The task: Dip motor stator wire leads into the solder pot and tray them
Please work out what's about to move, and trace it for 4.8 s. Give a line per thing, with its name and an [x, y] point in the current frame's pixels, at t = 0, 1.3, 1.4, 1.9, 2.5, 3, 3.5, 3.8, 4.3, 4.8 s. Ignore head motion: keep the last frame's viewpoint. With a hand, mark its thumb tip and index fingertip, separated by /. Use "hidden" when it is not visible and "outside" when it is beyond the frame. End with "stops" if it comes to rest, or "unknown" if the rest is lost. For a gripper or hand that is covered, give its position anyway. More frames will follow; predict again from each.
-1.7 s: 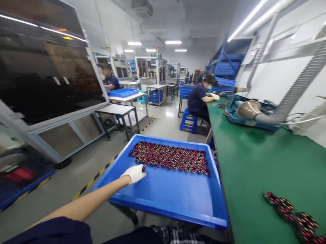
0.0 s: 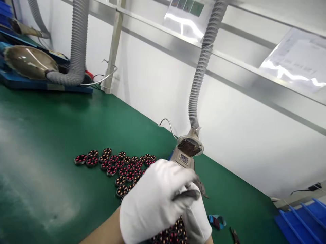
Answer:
round motor stator with red windings: hidden [197, 187] [196, 185] [197, 177] [192, 182] [196, 179] [197, 181] [191, 181] [190, 180] [194, 175]
left hand: [195, 200]/[200, 188] [191, 182]/[198, 182] [191, 182]/[198, 180] [197, 180]/[203, 180] [206, 194]/[207, 182] [201, 180]/[199, 181] [199, 192]/[204, 175] [197, 172]/[192, 175] [186, 166]/[185, 163] [184, 166]/[186, 163]

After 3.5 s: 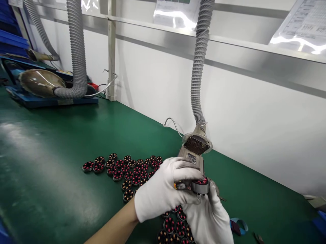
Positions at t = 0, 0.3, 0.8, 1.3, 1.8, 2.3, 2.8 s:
round motor stator with red windings: [200, 185] [193, 187] [194, 183] [199, 177] [199, 188] [195, 189] [185, 192]
left hand: [204, 199]/[207, 178] [197, 176]/[192, 179] [185, 169]/[183, 166] [181, 170]/[183, 166] [181, 157]/[183, 158] [190, 170]/[186, 158] [195, 174]/[190, 162]
right hand: [212, 179]/[195, 169] [204, 181]/[191, 172] [205, 183]/[193, 172] [194, 182]/[204, 172] [189, 188]/[203, 189] [188, 191]/[199, 192] [183, 189]/[194, 190]

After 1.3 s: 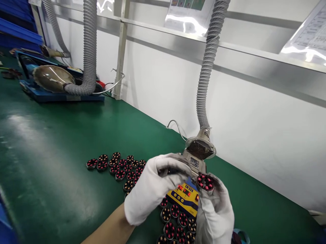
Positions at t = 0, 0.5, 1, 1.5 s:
round motor stator with red windings: [205, 184] [207, 195] [202, 196] [194, 199]
left hand: [191, 176]/[194, 172] [191, 163]/[192, 163] [200, 177]/[196, 164] [205, 182]/[200, 168]
right hand: [201, 188]/[211, 179] [195, 194]/[212, 197] [194, 197]/[208, 199] [189, 195]/[203, 197]

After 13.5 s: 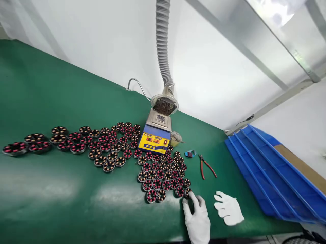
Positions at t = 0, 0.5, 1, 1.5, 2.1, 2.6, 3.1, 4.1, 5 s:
round motor stator with copper windings: [187, 195] [201, 172] [174, 131] [170, 135] [161, 131] [160, 133] [159, 131] [158, 130] [167, 130]
right hand: [185, 200]/[189, 193] [205, 177]/[205, 161] [175, 137]/[178, 125] [194, 129]/[188, 129] [167, 135]/[162, 125] [168, 131]/[163, 125] [164, 131]/[164, 123] [168, 130]/[165, 123] [178, 126]/[168, 122]

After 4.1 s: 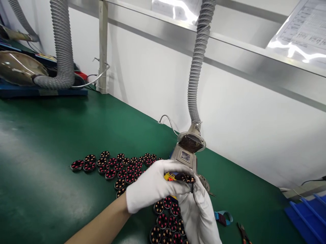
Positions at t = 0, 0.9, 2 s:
round motor stator with copper windings: [185, 180] [196, 181] [190, 184]
left hand: [192, 183]/[192, 174] [191, 194]/[196, 169] [183, 181]/[187, 167]
right hand: [197, 183]/[193, 170] [209, 179]/[197, 171] [199, 188]/[191, 175]

